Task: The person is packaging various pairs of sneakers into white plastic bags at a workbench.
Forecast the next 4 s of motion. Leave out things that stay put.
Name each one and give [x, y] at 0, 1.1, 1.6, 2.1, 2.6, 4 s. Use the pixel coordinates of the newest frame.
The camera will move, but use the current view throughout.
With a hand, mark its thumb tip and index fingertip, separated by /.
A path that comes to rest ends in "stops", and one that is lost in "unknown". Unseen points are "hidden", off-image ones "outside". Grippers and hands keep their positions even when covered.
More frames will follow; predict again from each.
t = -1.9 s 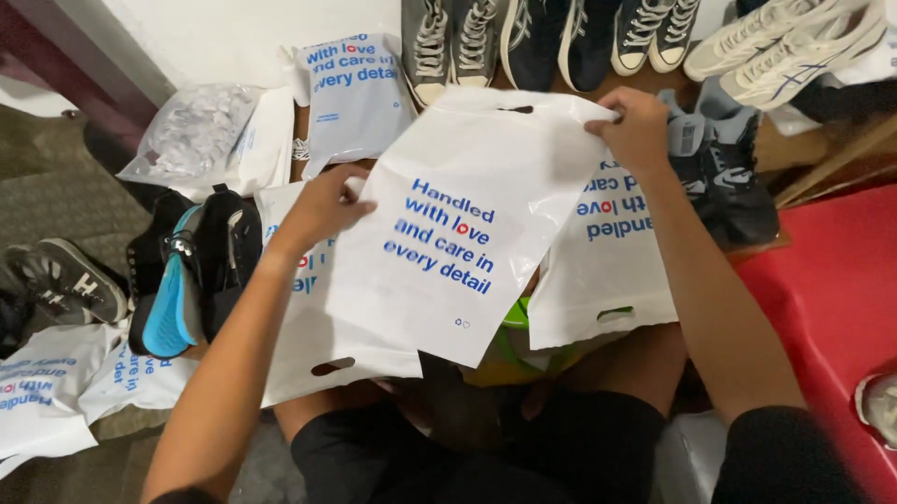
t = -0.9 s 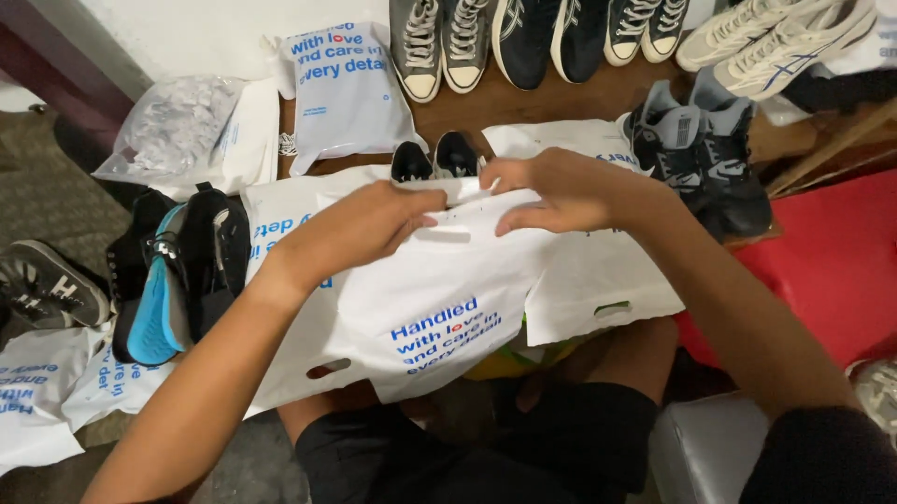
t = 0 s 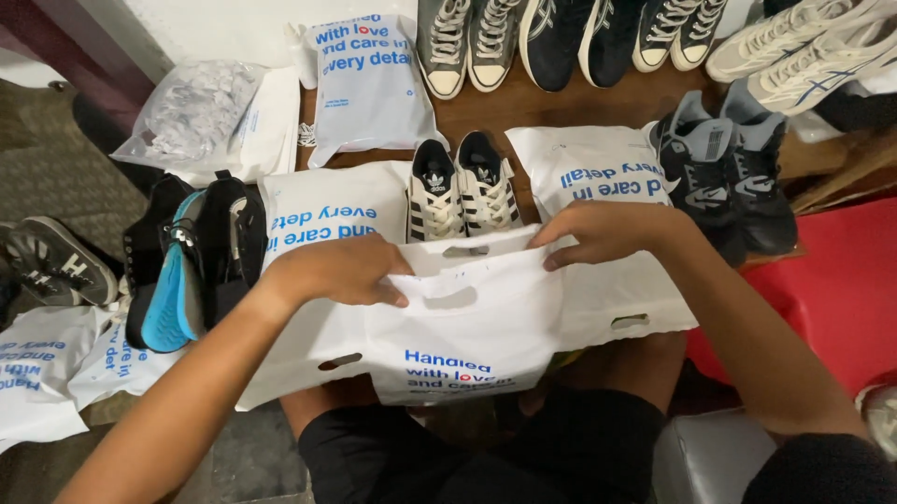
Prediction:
white plastic bag with blue lettering: [462, 319] [465, 302] [466, 301] [471, 279] [467, 272] [394, 279]
pair of white Adidas sneakers with black stripes: [461, 193] [455, 184] [466, 173] [478, 119] [489, 66] [496, 143]
left hand: [408, 297]/[409, 283] [422, 266]/[416, 276] [417, 261]/[411, 270] [431, 199]/[415, 207] [431, 176]/[437, 194] [420, 146]/[434, 142]
right hand: [548, 265]/[529, 264] [457, 160]/[441, 172] [466, 147]/[461, 158] unknown

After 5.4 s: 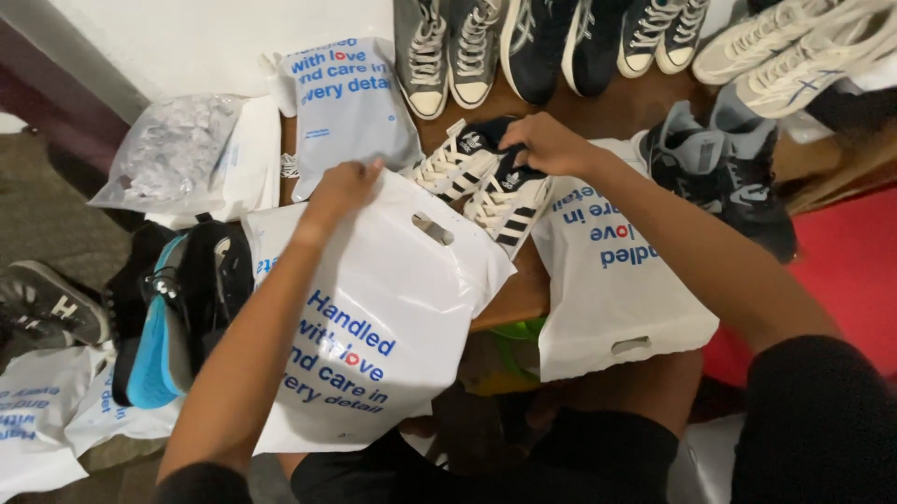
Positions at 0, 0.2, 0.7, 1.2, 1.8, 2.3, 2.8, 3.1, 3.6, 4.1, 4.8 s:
white plastic bag with blue lettering: [378, 311] [386, 325] [330, 283] [306, 299] [294, 297] [295, 293] [299, 297] [322, 302] [350, 321] [382, 324] [399, 324]
pair of white Adidas sneakers with black stripes: [481, 185] [481, 189] [474, 195] [483, 196] [480, 197] [480, 198] [476, 196] [475, 205] [477, 202] [475, 179] [474, 179]
left hand: [387, 167]/[372, 178] [387, 186]/[376, 188] [419, 138]/[422, 139] [478, 258]/[479, 230] [484, 293]/[482, 274] [488, 288]/[485, 277] [512, 280]/[501, 278] [394, 163]/[375, 172] [385, 177]/[379, 180] [389, 167]/[379, 184] [389, 189]/[387, 206]
right hand: [511, 166]/[501, 156] [505, 166]/[499, 158] [494, 179]/[490, 167] [502, 183]/[497, 172] [504, 188]/[495, 173] [506, 188]/[497, 174] [502, 194]/[493, 179] [499, 199]/[489, 183] [492, 198]/[484, 185] [484, 175]/[472, 160] [520, 170]/[519, 159]

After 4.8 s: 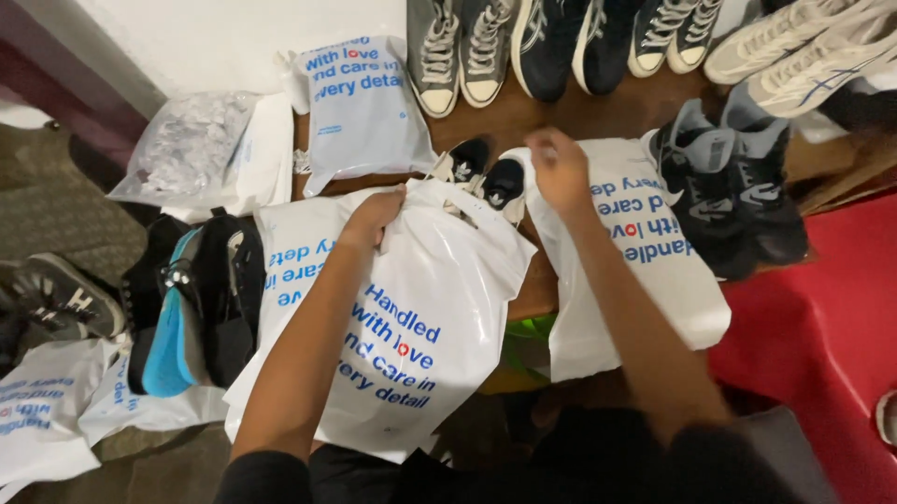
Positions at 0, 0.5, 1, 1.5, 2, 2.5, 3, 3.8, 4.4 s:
white plastic bag with blue lettering: [406, 319] [409, 320] [413, 319] [440, 294] [452, 272] [457, 292] [477, 326] stops
pair of white Adidas sneakers with black stripes: [482, 176] [482, 175] [484, 174] [475, 146] [451, 95] [448, 128] [452, 184] stops
left hand: [399, 185]/[396, 202] [404, 183]/[400, 200] [403, 181]/[402, 199] [393, 170]/[400, 180] [348, 160]/[355, 139] [353, 166]/[364, 136] [400, 197]/[406, 196] [410, 233]/[409, 226] [404, 242]/[407, 220]
right hand: [529, 167]/[527, 156] [515, 252]/[516, 253] [512, 256]/[521, 261] [535, 227]/[553, 223] [557, 168]/[565, 166] [550, 163]/[553, 172] [521, 211]/[522, 214] [517, 215]/[513, 208] [528, 219]/[520, 214]

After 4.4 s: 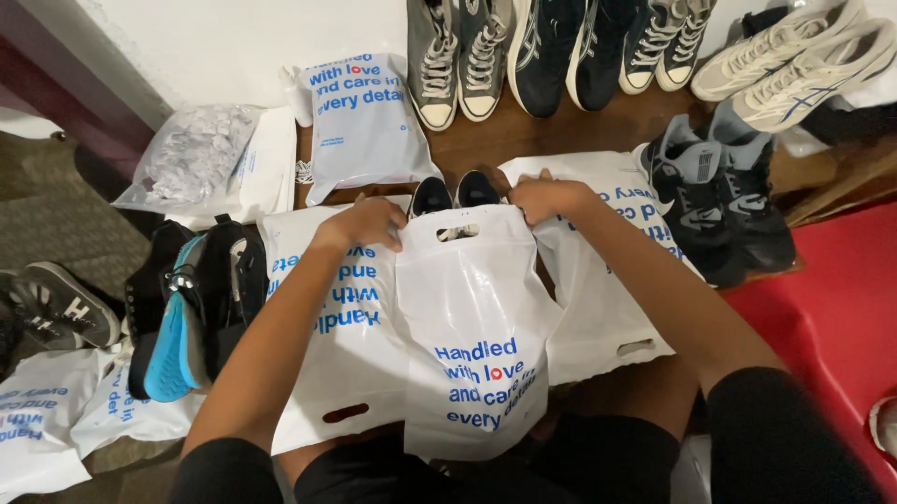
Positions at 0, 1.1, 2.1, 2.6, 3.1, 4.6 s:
white plastic bag with blue lettering: [471, 329] [464, 286] [464, 202] [467, 168] [456, 199] [461, 238]
pair of white Adidas sneakers with black stripes: [455, 193] [457, 158] hidden hidden hidden hidden
left hand: [403, 248]/[407, 227] [386, 207]/[389, 195] [325, 123]/[323, 99] [267, 77]/[280, 51] [303, 83]/[283, 87] [378, 158]/[367, 149]
right hand: [524, 227]/[516, 221] [544, 181]/[540, 183] [588, 88]/[579, 86] unknown

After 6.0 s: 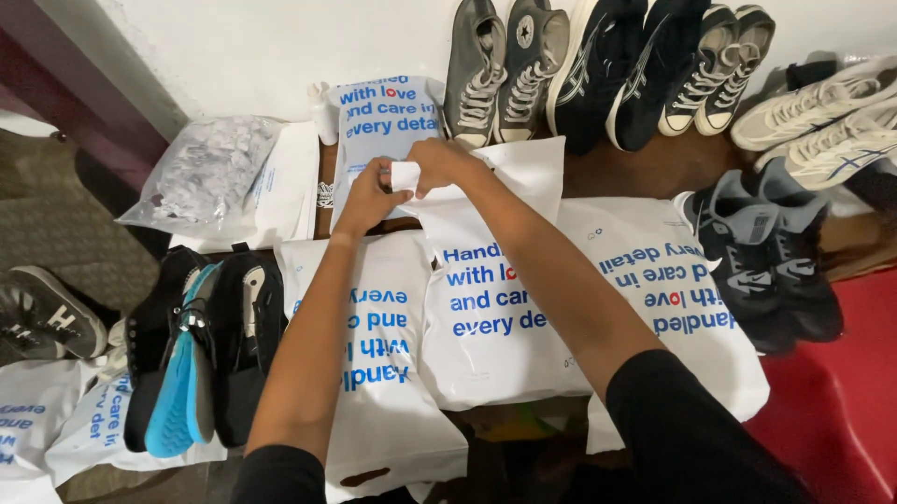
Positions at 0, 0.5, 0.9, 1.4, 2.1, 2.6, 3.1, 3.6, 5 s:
white plastic bag with blue lettering: [491, 280] [486, 278] [485, 275] [485, 273] [489, 277] [498, 270] [508, 272] stops
left hand: [412, 194]/[399, 171] [406, 194]/[400, 166] [413, 189]/[405, 174] [408, 188]/[404, 176] [403, 187]/[393, 181] [414, 187]/[401, 177] [428, 188]/[389, 172] [519, 308]/[462, 279] [506, 324]/[457, 287]
right hand: [414, 202]/[409, 175] [413, 192]/[409, 168] [422, 193]/[416, 168] [418, 189]/[411, 174] [526, 171]/[518, 155] [537, 171]/[534, 155] [557, 151]/[591, 123] [520, 296]/[550, 270] [527, 301]/[556, 275]

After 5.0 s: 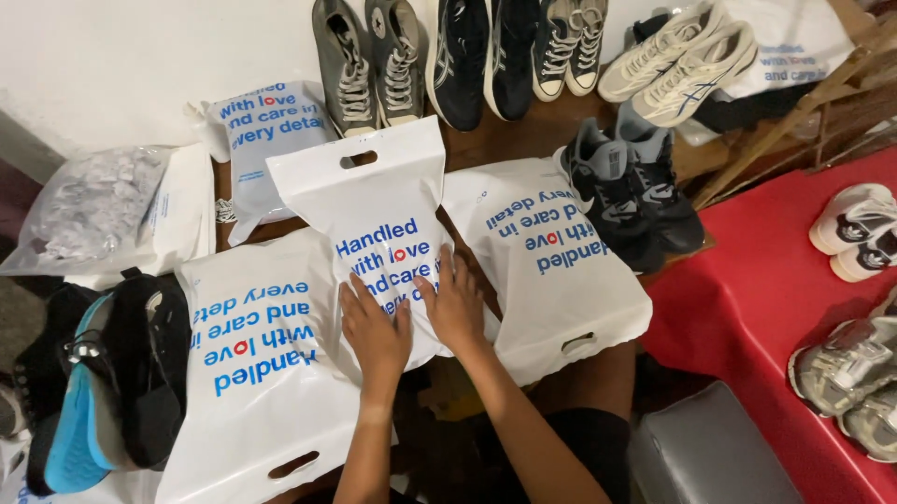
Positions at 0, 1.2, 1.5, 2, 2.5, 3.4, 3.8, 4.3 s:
pair of black and gray Nike sneakers: [631, 189] [631, 189] [631, 189] [615, 192] [613, 194] [405, 155] [206, 313] [216, 336]
left hand: [405, 303]/[352, 278] [402, 303]/[352, 278] [403, 299]/[352, 276] [404, 304]/[351, 277] [401, 304]/[350, 277] [319, 328]/[279, 302] [121, 420]/[50, 412] [219, 392]/[172, 346]
right hand: [417, 277]/[445, 249] [414, 287]/[445, 244] [571, 101]/[599, 79] [616, 133]/[623, 128] [624, 144]/[628, 138] [441, 116]/[396, 116] [174, 328]/[204, 318] [213, 327]/[198, 329]

